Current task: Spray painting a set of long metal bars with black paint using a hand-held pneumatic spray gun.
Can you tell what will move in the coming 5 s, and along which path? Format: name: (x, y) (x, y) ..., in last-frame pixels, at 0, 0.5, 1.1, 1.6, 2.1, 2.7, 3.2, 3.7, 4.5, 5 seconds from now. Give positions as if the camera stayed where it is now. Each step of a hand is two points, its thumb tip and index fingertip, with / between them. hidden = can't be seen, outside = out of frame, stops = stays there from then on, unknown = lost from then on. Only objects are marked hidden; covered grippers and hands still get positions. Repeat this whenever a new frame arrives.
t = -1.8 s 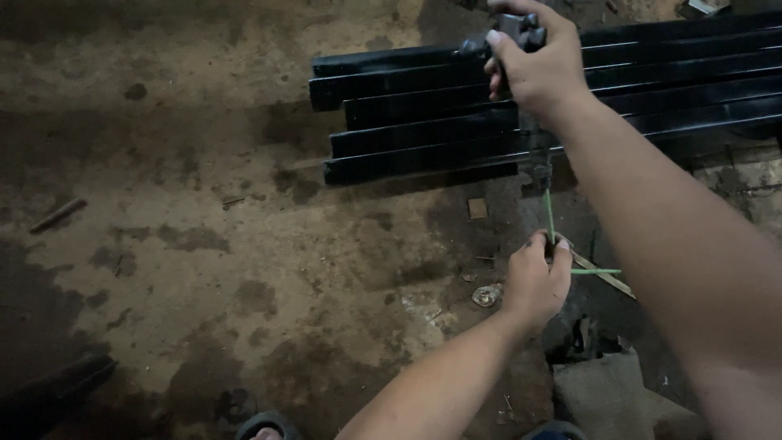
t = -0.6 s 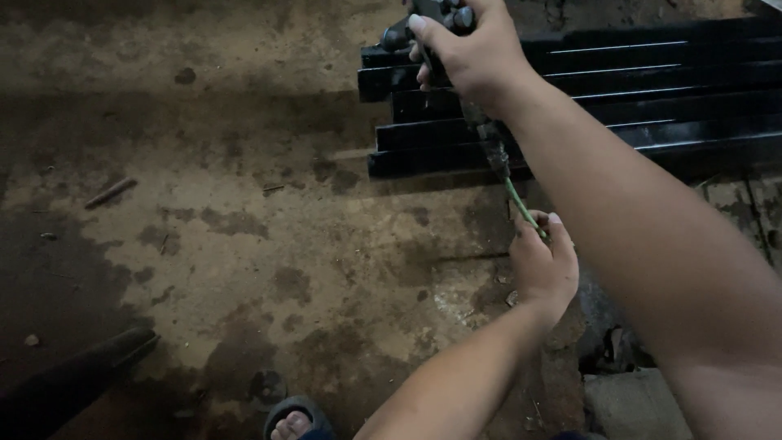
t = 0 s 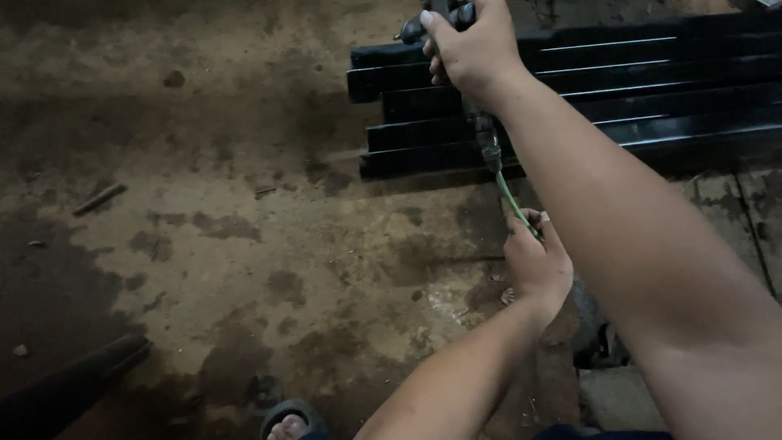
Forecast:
metal spray gun with paint cup: (445, 17) (523, 18) (619, 19) (683, 15) (652, 17) (593, 14) (553, 11) (507, 14) (428, 20) (411, 21)
green air hose: (532, 227) (565, 238) (610, 248) (666, 267) (675, 267) (654, 259) (621, 248) (592, 240) (545, 221) (529, 219)
left hand: (541, 213)/(541, 223) (574, 223)/(576, 233) (624, 236)/(624, 254) (691, 268)/(645, 235) (702, 277)/(653, 236) (673, 270)/(635, 237) (637, 261)/(627, 249) (602, 250)/(601, 240) (565, 236)/(563, 225) (558, 222)/(549, 222)
right hand: (427, 15)/(428, 21) (504, 12)/(503, 21) (602, 16)/(609, 9) (669, 4)/outside (650, 6)/(637, 26) (586, 4)/(582, 16) (529, 3)/(528, 16) (486, 6)/(488, 19) (408, 16)/(411, 34) (393, 17)/(403, 12)

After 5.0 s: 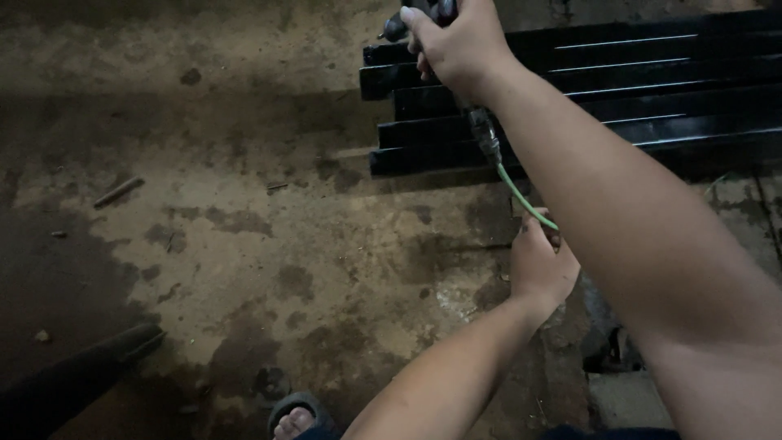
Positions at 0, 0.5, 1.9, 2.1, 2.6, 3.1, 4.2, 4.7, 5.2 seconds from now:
metal spray gun with paint cup: (425, 17) (568, 3) outside outside outside (742, 23) outside outside (743, 57)
green air hose: (540, 218) (592, 245) (710, 276) (715, 281) (713, 282) (715, 290) (769, 341) (754, 341) (743, 332)
left hand: (571, 221)/(561, 221) (603, 253)/(600, 251) (757, 286)/(695, 255) (758, 293)/(707, 261) (754, 295)/(690, 262) (752, 304)/(686, 266) outside/(742, 311) outside/(755, 326) outside/(708, 305)
right hand: (407, 14)/(417, 9) outside outside outside (773, 7)/outside (719, 17)/outside outside (764, 55)/(771, 23) (719, 56)/(721, 21)

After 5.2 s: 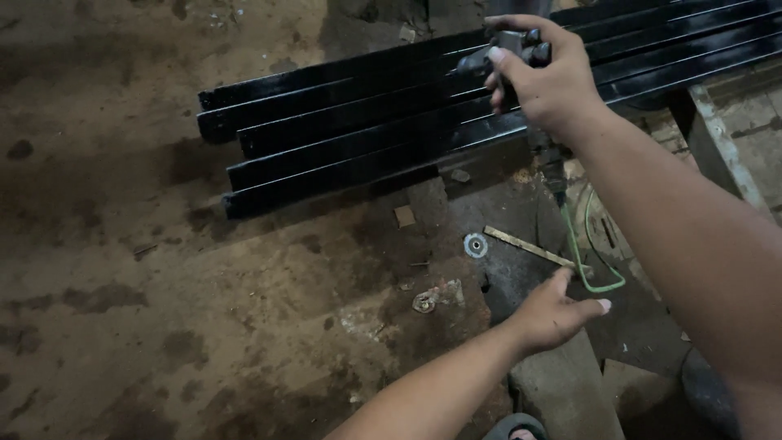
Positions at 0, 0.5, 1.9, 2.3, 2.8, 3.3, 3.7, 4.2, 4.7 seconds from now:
metal spray gun with paint cup: (513, 51) (558, 63) (560, 113) (534, 113) (615, 82) (562, 96) (470, 126) (315, 186) (252, 212)
green air hose: (588, 286) (592, 307) (618, 327) (593, 319) (590, 322) (587, 318) (555, 321) (501, 316) (472, 314)
left hand: (608, 298)/(567, 268) (613, 317)/(599, 291) (644, 347)/(604, 312) (615, 337)/(601, 319) (617, 333)/(586, 297) (611, 331)/(592, 312) (572, 334)/(566, 327) (526, 322)/(529, 317) (501, 323)/(499, 318)
right hand: (494, 53)/(488, 24) (539, 62)/(539, 35) (539, 117)/(533, 90) (510, 116)/(505, 88) (599, 86)/(609, 57) (545, 98)/(543, 70) (451, 131)/(442, 100) (302, 198)/(280, 171) (242, 227)/(216, 199)

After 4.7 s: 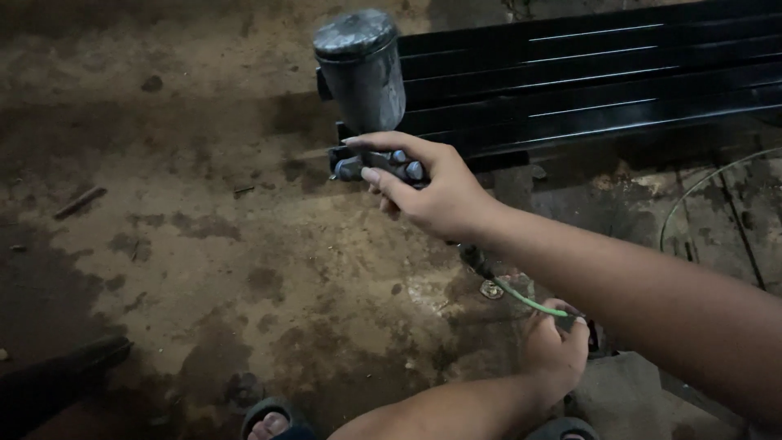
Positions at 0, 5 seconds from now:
metal spray gun with paint cup: (379, 163) (495, 224)
green air hose: (545, 309) (750, 292)
left hand: (577, 323)/(574, 319) (537, 373)/(552, 375)
right hand: (368, 175)/(348, 146) (505, 244)/(527, 243)

